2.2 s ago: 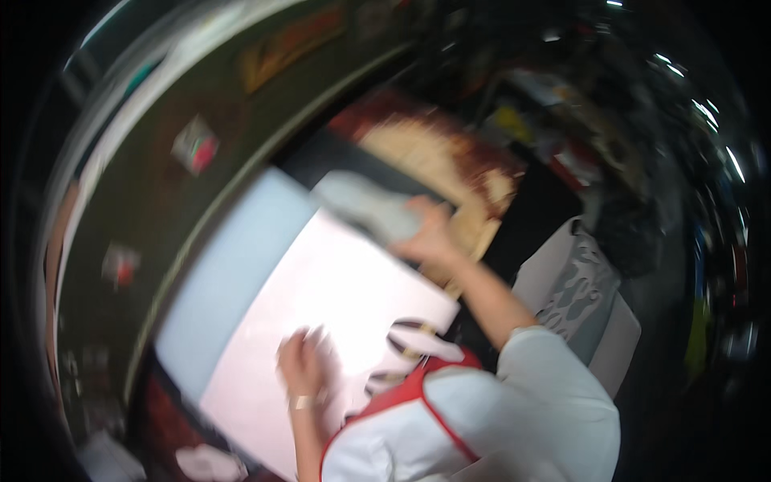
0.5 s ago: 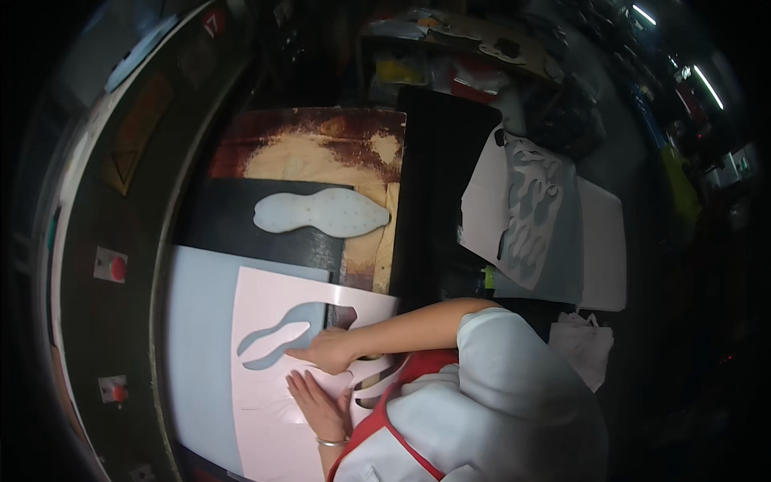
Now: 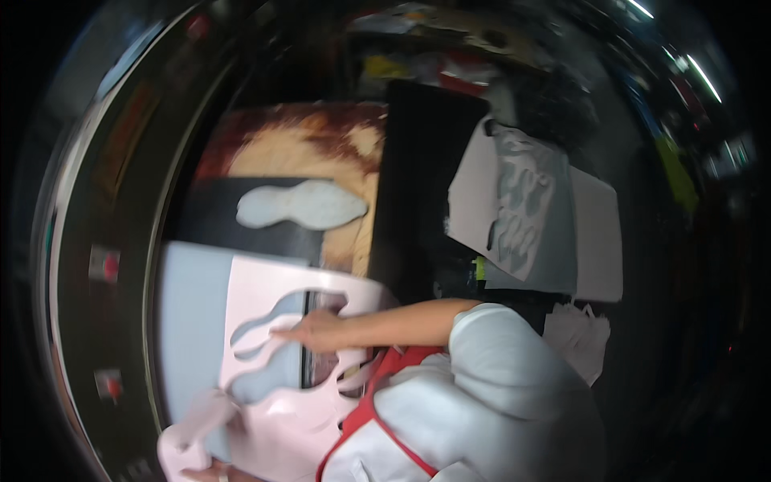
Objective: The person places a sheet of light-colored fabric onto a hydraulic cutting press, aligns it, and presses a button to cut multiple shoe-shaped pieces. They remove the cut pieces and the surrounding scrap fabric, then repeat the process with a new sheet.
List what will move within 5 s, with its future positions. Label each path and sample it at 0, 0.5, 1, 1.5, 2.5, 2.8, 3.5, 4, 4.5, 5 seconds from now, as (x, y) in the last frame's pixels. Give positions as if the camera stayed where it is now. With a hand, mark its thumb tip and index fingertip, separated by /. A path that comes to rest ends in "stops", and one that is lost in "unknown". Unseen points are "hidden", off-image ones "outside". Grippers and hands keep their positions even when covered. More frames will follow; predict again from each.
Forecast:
pink fabric sheet with cut-outs: (295, 374) (287, 391) (290, 402) (285, 408) (287, 412) (282, 441) (282, 441) (282, 441) (302, 393) (296, 396)
bunch of pink shoe-shaped pieces: (199, 436) (272, 421) (213, 463) (281, 460) hidden hidden outside outside outside outside
left hand: (179, 441)/(180, 440) (311, 423)/(285, 407) (225, 469)/(218, 459) (323, 461)/(308, 450) unknown
right hand: (310, 338)/(273, 332) (316, 398)/(286, 388) (299, 387)/(281, 373) (321, 437)/(328, 434) (299, 408)/(303, 402) outside outside outside (256, 327)/(244, 315) (321, 260)/(324, 241)

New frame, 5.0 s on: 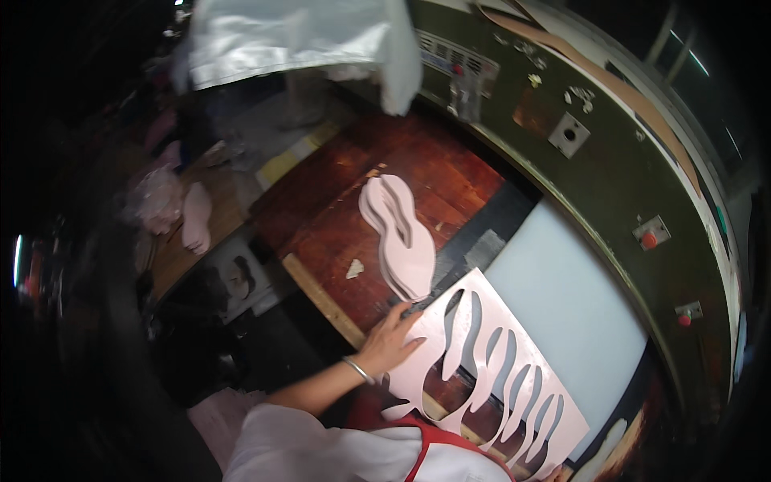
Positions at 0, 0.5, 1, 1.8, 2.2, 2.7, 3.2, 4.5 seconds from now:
pink fabric sheet with cut-outs: (484, 380) (445, 367) (288, 354) (258, 455) stops
bunch of pink shoe-shaped pieces: (400, 235) (400, 235) (400, 235) (400, 235) (400, 235) (416, 230) (405, 238) (214, 172)
stack of pink shoe-shaped pieces: (394, 242) (394, 242) (394, 242) (394, 242) (394, 242) (407, 235) (399, 242) (216, 176)
left hand: (421, 340)/(419, 313) (335, 438)/(334, 425) (134, 425)/(131, 416) outside (245, 419)/(244, 414) (430, 231)/(439, 224) (419, 244)/(421, 237) (208, 209)/(210, 189)
right hand: (559, 467)/(562, 467) (562, 403)/(559, 395) (400, 430)/(402, 408) outside (305, 412)/(305, 401) (414, 298)/(412, 294) (419, 298)/(415, 292) (353, 214)/(383, 191)

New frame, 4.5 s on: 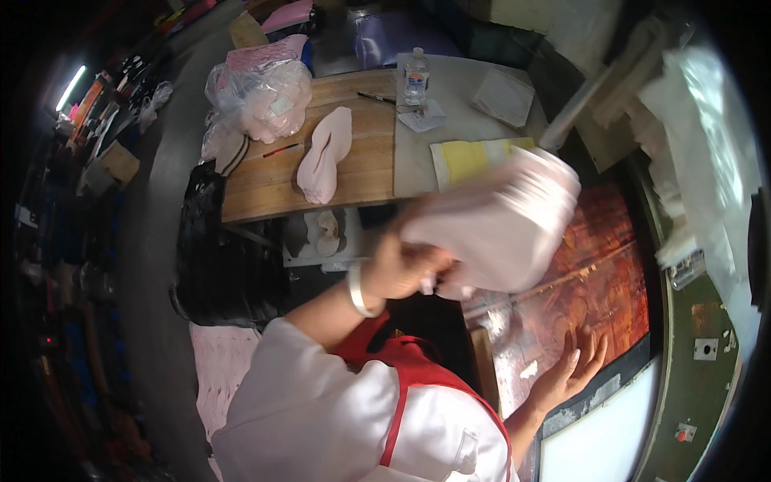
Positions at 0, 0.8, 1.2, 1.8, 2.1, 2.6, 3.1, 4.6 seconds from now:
bunch of pink shoe-shaped pieces: (494, 223) (328, 155) (336, 141) stops
stack of pink shoe-shaped pieces: (494, 231) (327, 157) (331, 143) stops
left hand: (443, 262)/(445, 216) (322, 124)/(329, 145) (354, 200)/(358, 197) outside outside (346, 476)/(351, 478) (335, 467)/(353, 470) outside
right hand: (575, 352)/(600, 336) (463, 327)/(486, 321) (406, 411)/(428, 413) (276, 473)/(277, 478) outside outside (278, 469)/(277, 464) outside

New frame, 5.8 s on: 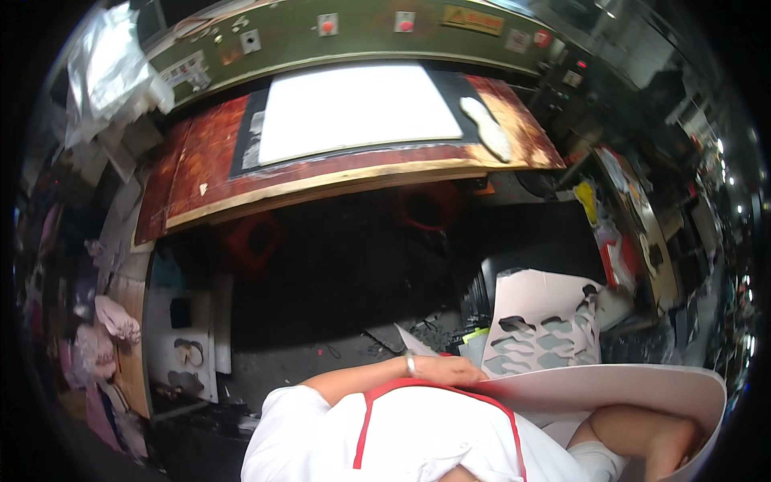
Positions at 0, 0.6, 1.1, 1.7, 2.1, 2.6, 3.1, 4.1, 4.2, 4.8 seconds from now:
grey shoe-shaped cutting die: (485, 127) (485, 127) (485, 127) (485, 127) (485, 113) (325, 76) (284, 92) hidden hidden (320, 366)
whole pink fabric sheet: (608, 388) (382, 129) (360, 155) (351, 160) (352, 133) (366, 134) (380, 371) stops
red-brown sliding press table with cutting board: (349, 133) (349, 133) (349, 133) (349, 133) (349, 133) (349, 133) (349, 133) (310, 247) (309, 294) (302, 340)
left hand: (479, 397)/(497, 391) (287, 193)/(297, 207) (245, 145)/(250, 156) (311, 146)/(304, 127) (317, 116)/(309, 102) (280, 137)/(268, 124) (279, 127)/(269, 113) (263, 244)/(261, 245) (286, 309)/(285, 302) (305, 392)/(305, 394)
right hand: (651, 329)/(649, 325) (395, 76)/(399, 73) (456, 107)/(462, 106) (496, 151)/(504, 132) (494, 139)/(502, 120) (339, 95)/(348, 79) (282, 118)/(295, 95) (411, 122)/(442, 115) (370, 232)/(393, 212) (381, 409)/(393, 383)

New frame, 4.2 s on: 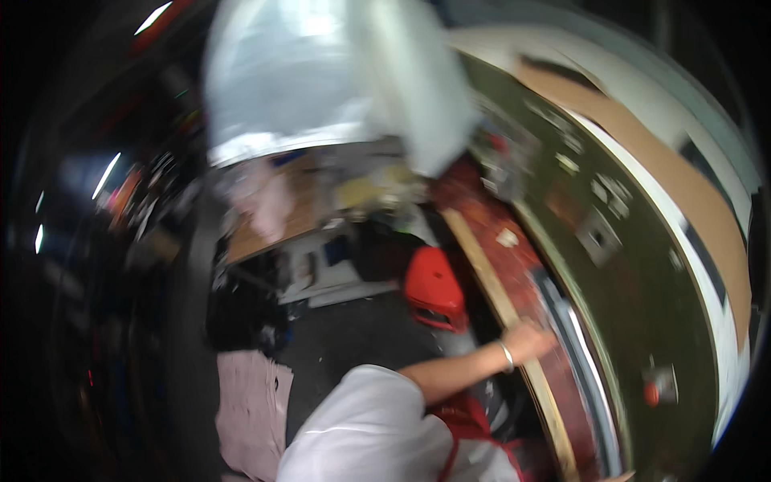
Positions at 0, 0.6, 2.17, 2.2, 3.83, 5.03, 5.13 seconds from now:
grey shoe-shaped cutting die: hidden (517, 406) (517, 406) (517, 406) (582, 433) (653, 354) (653, 354)
red-brown sliding press table with cutting board: (554, 349) (514, 349) (448, 445) (455, 443) (484, 436) (545, 391) (550, 386)
left hand: (560, 350)/(562, 344) (462, 380)/(457, 380) (390, 398)/(382, 399) (400, 396)/(392, 398) (360, 421)/(353, 420) (513, 302)/(504, 307) (510, 302)/(500, 307)
right hand: (642, 400)/(657, 409) (471, 467)/(493, 465) unknown

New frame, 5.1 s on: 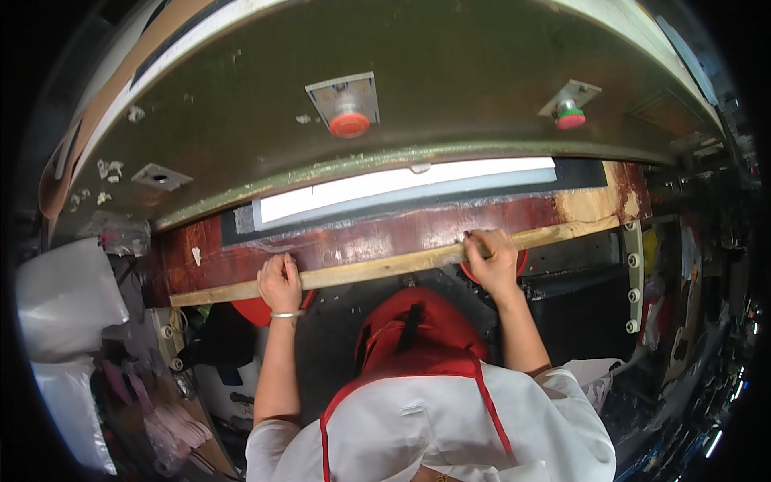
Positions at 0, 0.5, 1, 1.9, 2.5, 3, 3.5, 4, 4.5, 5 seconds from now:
grey shoe-shaped cutting die: (419, 169) (414, 199) (456, 233) (413, 77) (396, 31) (365, 20) (393, 3) (405, 28) hidden hidden
red-brown sliding press table with cutting board: (404, 217) (403, 252) (402, 275) (308, 123) (316, 71) (339, 64) (343, 67) (342, 90) (348, 219) (363, 239)
left hand: (289, 260)/(290, 268) (310, 334)/(311, 341) (329, 382)/(327, 386) (286, 150)/(283, 152) (275, 106)/(274, 108) (265, 123)/(267, 130) (280, 133)/(278, 137) (282, 147)/(281, 153) (347, 220)/(345, 225) (371, 249)/(368, 249)
right hand: (471, 239)/(476, 231) (425, 246)/(444, 188) (459, 308)/(497, 250) (483, 10)/(534, 15) (415, 77)/(412, 78) (361, 46)/(376, 18) (397, 29)/(414, 3) (419, 15)/outside unknown

